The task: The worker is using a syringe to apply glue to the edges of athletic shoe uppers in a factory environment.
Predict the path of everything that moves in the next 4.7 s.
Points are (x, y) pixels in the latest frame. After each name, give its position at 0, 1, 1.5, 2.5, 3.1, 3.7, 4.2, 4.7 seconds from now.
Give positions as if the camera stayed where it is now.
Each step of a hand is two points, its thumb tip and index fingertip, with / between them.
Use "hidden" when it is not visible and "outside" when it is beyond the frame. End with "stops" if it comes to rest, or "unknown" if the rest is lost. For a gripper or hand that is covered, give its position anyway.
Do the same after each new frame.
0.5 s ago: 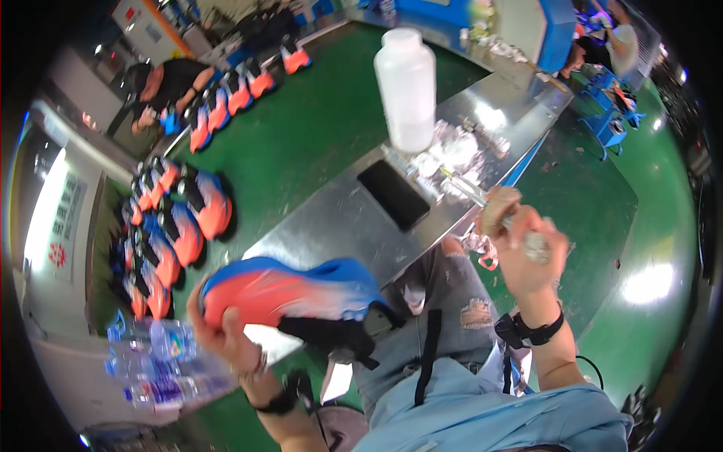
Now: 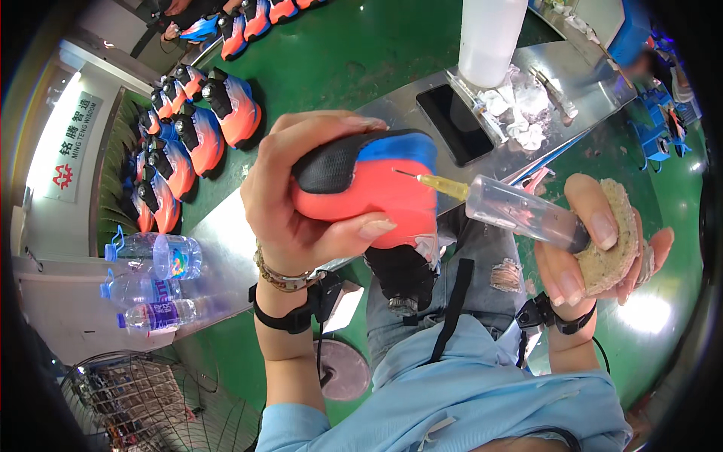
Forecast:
coral and blue athletic shoe: (371, 198) (318, 170) (300, 187) (327, 195) (368, 219) (394, 205) (430, 171) (439, 143)
glue syringe with tan pad and rag: (548, 224) (458, 196) (463, 216) (448, 185) (450, 217) (504, 247) (547, 233) (527, 233)
left hand: (401, 219)/(343, 118) (203, 118)/(234, 93) (190, 104)/(230, 98) (231, 237)/(243, 238) (363, 311)/(364, 287) (419, 278)/(434, 239) (455, 203)/(463, 172) (448, 148)/(466, 149)
right hand: (677, 237)/(618, 296) (567, 180)/(528, 239) (563, 199)/(518, 254) (507, 187)/(476, 225) (515, 215)/(488, 255) (602, 244)/(557, 299) (620, 256)/(585, 311) (570, 319)/(534, 319)

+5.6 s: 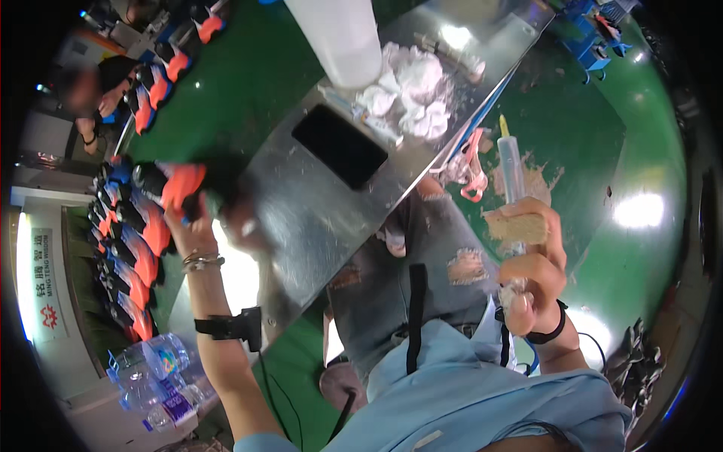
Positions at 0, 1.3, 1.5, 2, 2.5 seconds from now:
coral and blue athletic shoe: (172, 184) (144, 203) stops
glue syringe with tan pad and rag: (514, 192) (533, 154) (534, 152) (535, 146) (549, 145)
left hand: (170, 207)/(184, 195) (340, 258)/(308, 249) (343, 262)/(309, 252) (341, 264)/(316, 249) (344, 263)/(317, 249)
right hand: (506, 294)/(501, 271) (530, 180)/(522, 177) (522, 178)/(518, 175) (514, 174)/(521, 165) (517, 176)/(533, 163)

